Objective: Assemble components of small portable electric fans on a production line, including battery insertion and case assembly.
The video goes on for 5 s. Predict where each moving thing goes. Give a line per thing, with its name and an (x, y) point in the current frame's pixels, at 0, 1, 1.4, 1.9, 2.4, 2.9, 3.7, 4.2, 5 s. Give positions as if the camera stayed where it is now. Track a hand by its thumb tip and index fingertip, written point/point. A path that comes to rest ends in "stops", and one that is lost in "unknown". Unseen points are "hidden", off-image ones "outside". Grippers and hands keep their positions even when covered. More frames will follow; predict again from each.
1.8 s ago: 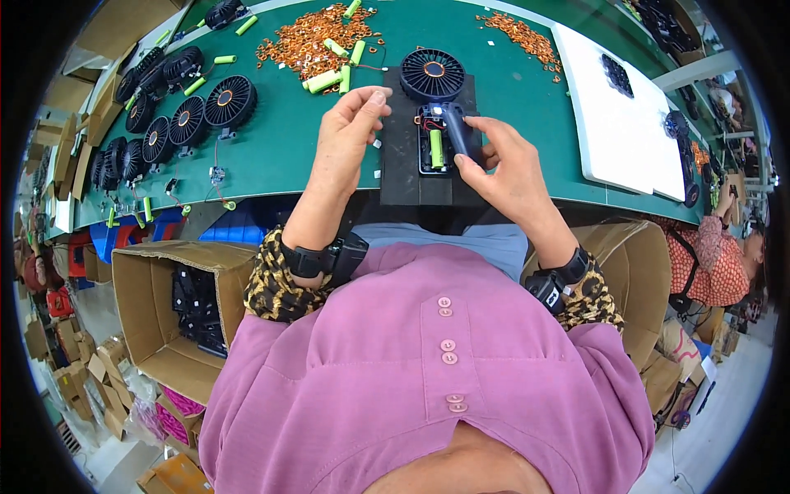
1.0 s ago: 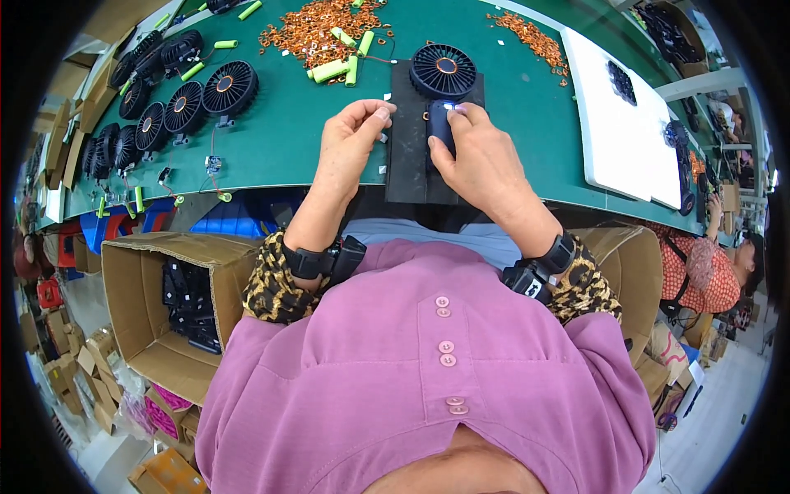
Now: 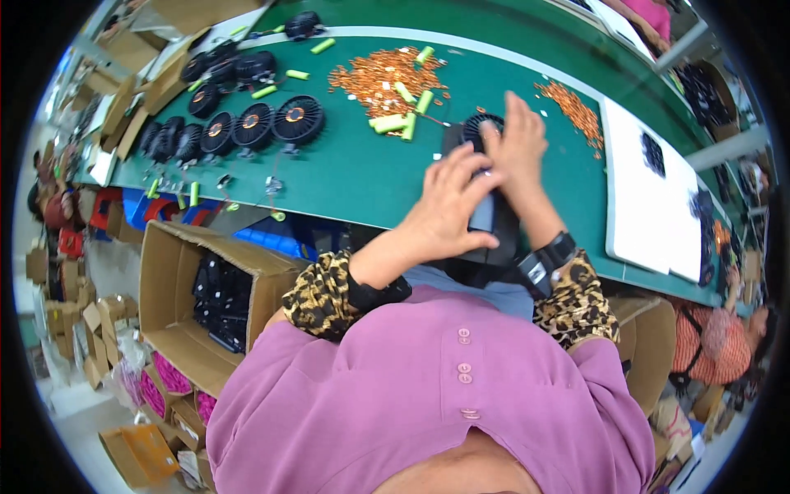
dark handheld fan with handle: (483, 142) (560, 40) (596, 70) stops
navy handle cover: (481, 210) (544, 20) (577, 53) stops
dark plastic handle shell: hidden hidden hidden hidden (174, 253) (349, 134) (478, 136) (429, 166) (428, 171)
dark plastic handle shell: hidden hidden hidden hidden (179, 266) (362, 167) stops
dark plastic handle shell: hidden hidden hidden hidden (166, 267) (338, 155) (334, 138) stops
dark plastic handle shell: hidden hidden hidden hidden (166, 235) (359, 104) stops
left hand: (494, 238)/(501, 172) (259, 286)/(253, 265) (276, 303)/(273, 297) (259, 301)/(260, 292) (167, 240)/(168, 225) (360, 148)/(367, 112) (446, 110)/(461, 85) (387, 126)/(439, 124) (396, 133)/(437, 125)
right hand: (482, 125)/(509, 96) (559, 52)/(563, 55) (516, 76)/(518, 57) (539, 156)/(539, 142) (499, 140)/(497, 126) (460, 137)/(462, 116) (507, 150)/(490, 151) (443, 187)/(444, 176) (437, 183)/(439, 179)

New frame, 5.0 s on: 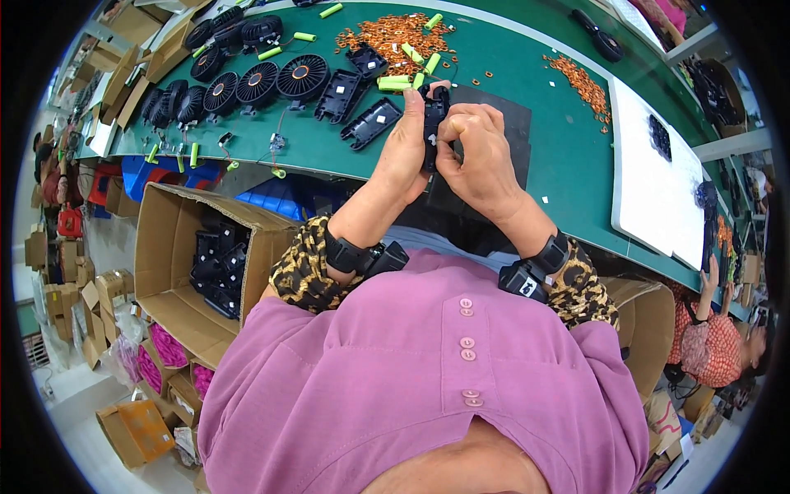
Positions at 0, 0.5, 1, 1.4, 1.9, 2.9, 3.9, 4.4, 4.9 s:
dark plastic handle shell: (434, 126) (426, 136) (422, 131) (364, 125) (291, 96) (433, 128) (494, 175) (473, 160) (481, 165)
round black fan head with copper ring: (302, 77) (302, 77) (302, 77) (302, 77) (307, 79) (492, 63) (512, 111) (484, 98) (487, 100)
green battery with red wire: (279, 173) (279, 173) (279, 173) (279, 173) (279, 173) (407, 233) (474, 231) (457, 220) (466, 222)
small wired circuit board: (278, 143) (278, 143) (278, 143) (278, 143) (299, 148) (427, 185) (493, 196) (476, 173) (489, 169)
left hand: (404, 87)/(445, 85) (400, 94)/(443, 98) (390, 93)/(437, 94) (359, 86)/(364, 87) (311, 99)/(282, 99) (400, 58)/(458, 81) (501, 159)/(485, 153) (472, 150)/(467, 118) (472, 148)/(485, 130)
right hand: (444, 140)/(446, 133) (438, 135)/(433, 132) (428, 147)/(424, 142) (433, 160)/(422, 156) (312, 65)/(334, 52) (513, 58)/(495, 12) (519, 83)/(516, 75) (485, 70)/(486, 67) (505, 84)/(515, 75)

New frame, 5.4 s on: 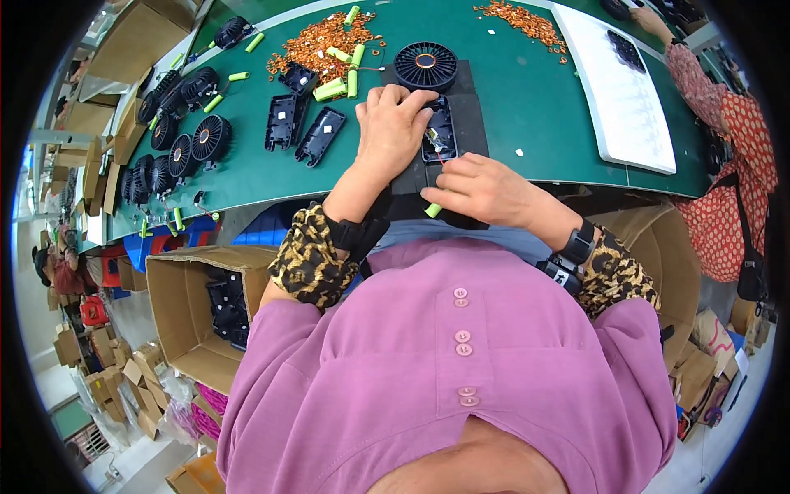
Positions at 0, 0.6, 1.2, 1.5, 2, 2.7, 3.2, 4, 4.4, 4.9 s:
green battery with red wire: (436, 207) (503, 157) (463, 119) (502, 162) hidden hidden hidden hidden hidden (475, 122)
small wired circuit board: (434, 140) (452, 115) (448, 110) (447, 107) (450, 103) (435, 105) stops
left hand: (427, 114)/(433, 98) (440, 123)/(437, 113) (438, 117)/(433, 110) (438, 117)/(433, 109) (423, 128)/(421, 109) (422, 130)/(417, 119) unknown
right hand: (454, 204)/(433, 192) (492, 135)/(485, 121) (460, 129)/(462, 95) (457, 119)/(460, 114) (465, 108)/(469, 106) (447, 109)/(453, 105) (445, 108)/(450, 106) (443, 110)/(447, 108) (448, 107)/(449, 107) (472, 122)/(470, 105)

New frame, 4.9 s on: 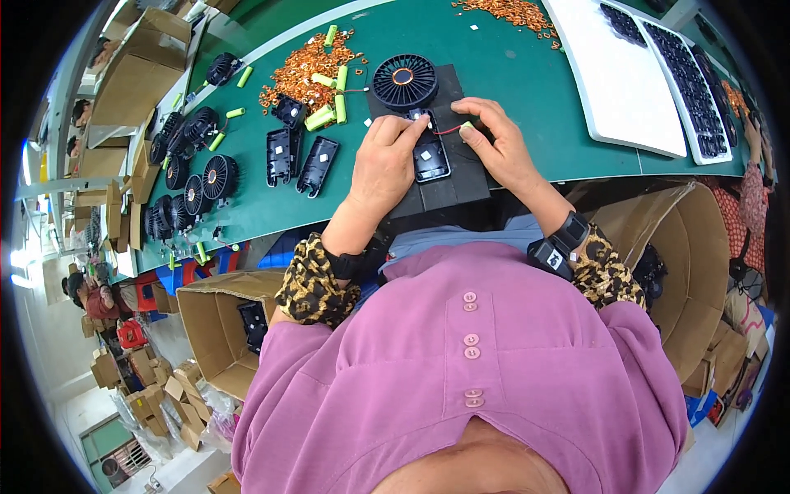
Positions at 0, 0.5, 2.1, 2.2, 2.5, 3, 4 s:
green battery with red wire: (468, 127) (468, 128) (430, 150) (430, 150) (426, 150) stops
left hand: (406, 143)/(426, 120) (405, 149)/(426, 122) (418, 136)/(421, 130) (418, 137)/(420, 131) (419, 143)/(422, 131) (414, 146)/(420, 133) (360, 62)/(363, 59)
right hand: (461, 131)/(457, 112) (472, 131)/(472, 112) (432, 169)/(439, 138) (432, 170)/(438, 138) (427, 171)/(433, 135) (437, 168)/(432, 140) (455, 8)/(449, 5)

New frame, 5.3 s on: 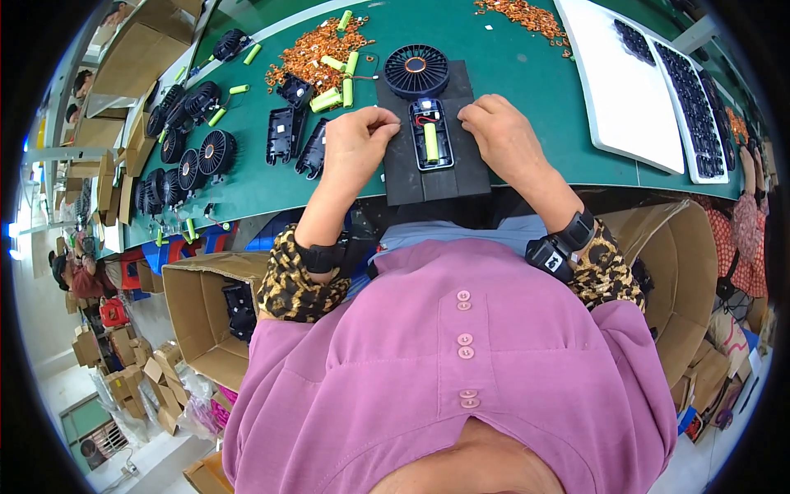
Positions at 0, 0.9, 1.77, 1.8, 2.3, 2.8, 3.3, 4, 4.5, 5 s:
navy handle cover: hidden hidden hidden hidden hidden (625, 34) (492, 88) (431, 114) (426, 131) (408, 135)
left hand: (392, 129)/(391, 122) (410, 118)/(406, 112) (409, 121)/(409, 117) (409, 121)/(409, 118) (400, 130)/(404, 121) (396, 127)/(399, 116) (483, 103)/(479, 88) (428, 72)/(433, 86) (405, 131)/(405, 124) (405, 134)/(407, 125)
right hand: (469, 125)/(465, 117) (453, 113)/(453, 106) (450, 108)/(447, 107) (449, 110)/(446, 109) (621, 48)/(619, 40) (625, 52)/(624, 45) (504, 105)/(502, 90) (467, 130)/(471, 102) (448, 151)/(455, 102) (431, 138)/(444, 106)

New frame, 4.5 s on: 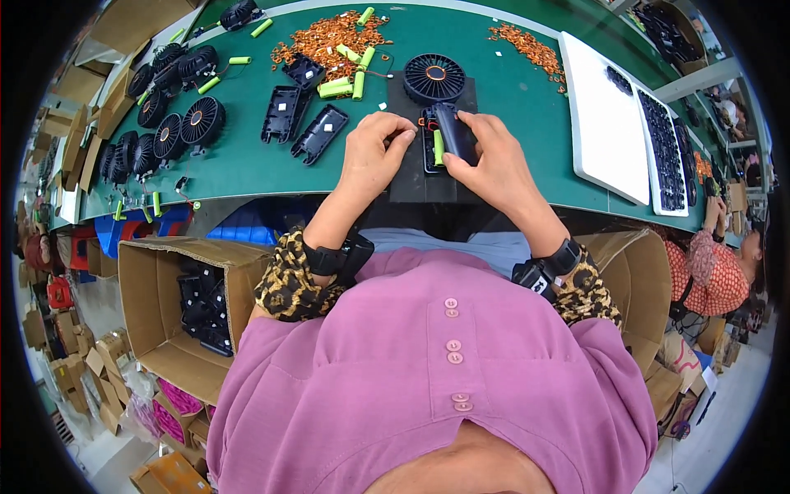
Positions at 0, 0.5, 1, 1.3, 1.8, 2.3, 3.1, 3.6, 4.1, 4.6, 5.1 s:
dark plastic handle shell: (436, 146) (436, 146) (436, 146) (438, 145) (443, 142) outside outside stops
dark plastic handle shell: (320, 135) (320, 135) (320, 135) (320, 135) (320, 135) (328, 129) (334, 112) (345, 137) (346, 141) (285, 113) (233, 120)
round black fan head with copper ring: (434, 78) (434, 78) (434, 78) (435, 78) (436, 79) (491, 2) outside stops
navy handle cover: (454, 133) (434, 134) (439, 148) (443, 143) (450, 136) outside outside stops
left hand: (408, 134)/(409, 127) (407, 137)/(412, 129) (443, 95)/(447, 69) (478, 126)/(476, 82) (431, 183)/(448, 149) (329, 165)/(317, 120) (297, 102)/(306, 78) (299, 112)/(340, 87) (308, 113)/(348, 90) (326, 122)/(267, 89) (264, 115)/(218, 104)
right hand: (450, 160)/(463, 116) (436, 145)/(451, 117) (430, 107)/(432, 77) (402, 109)/(408, 66) (434, 58)/(449, 60) (501, 5)/(500, 7) (389, 138)/(382, 127) (366, 157)/(362, 148) (366, 154)/(363, 152) (399, 190)/(393, 195) (392, 190)/(388, 182)

